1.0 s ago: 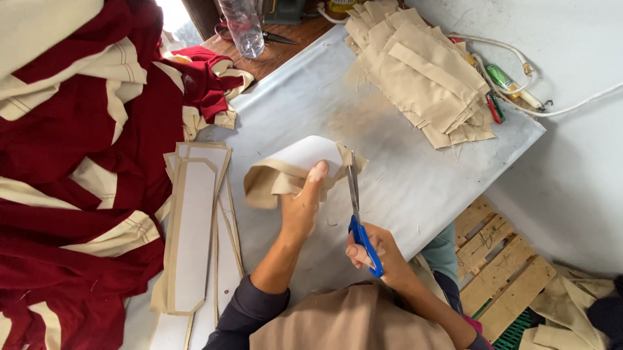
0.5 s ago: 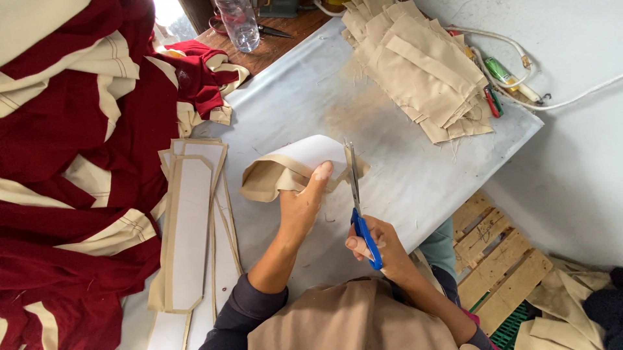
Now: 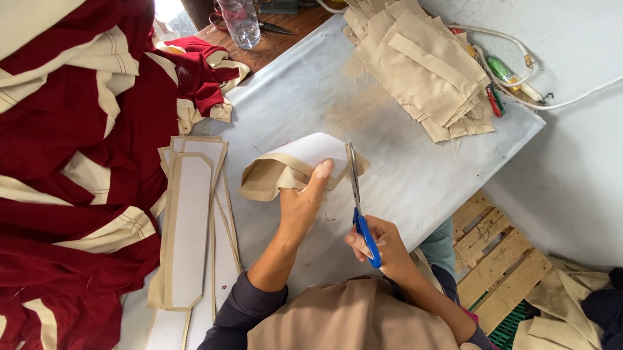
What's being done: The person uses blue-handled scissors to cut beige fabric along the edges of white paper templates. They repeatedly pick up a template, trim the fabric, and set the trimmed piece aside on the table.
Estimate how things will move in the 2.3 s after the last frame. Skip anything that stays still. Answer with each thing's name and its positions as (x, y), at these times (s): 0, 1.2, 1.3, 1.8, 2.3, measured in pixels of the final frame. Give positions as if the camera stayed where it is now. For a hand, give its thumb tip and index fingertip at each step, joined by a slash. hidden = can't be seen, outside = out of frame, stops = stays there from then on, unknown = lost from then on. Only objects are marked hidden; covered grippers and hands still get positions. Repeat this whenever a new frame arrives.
blue-handled scissors: (358, 210) (356, 215) (357, 223) (366, 228) (367, 226)
white paper template with beige fabric: (297, 162) (291, 160) (282, 159) stops
left hand: (333, 162)/(319, 146) (321, 159)/(311, 145) (309, 157)/(303, 144) (305, 159)/(308, 145) (305, 161)/(300, 150)
right hand: (345, 236)/(353, 242) (346, 243)/(357, 251) (350, 251)/(362, 256) (364, 256)/(371, 254) (360, 255)/(372, 255)

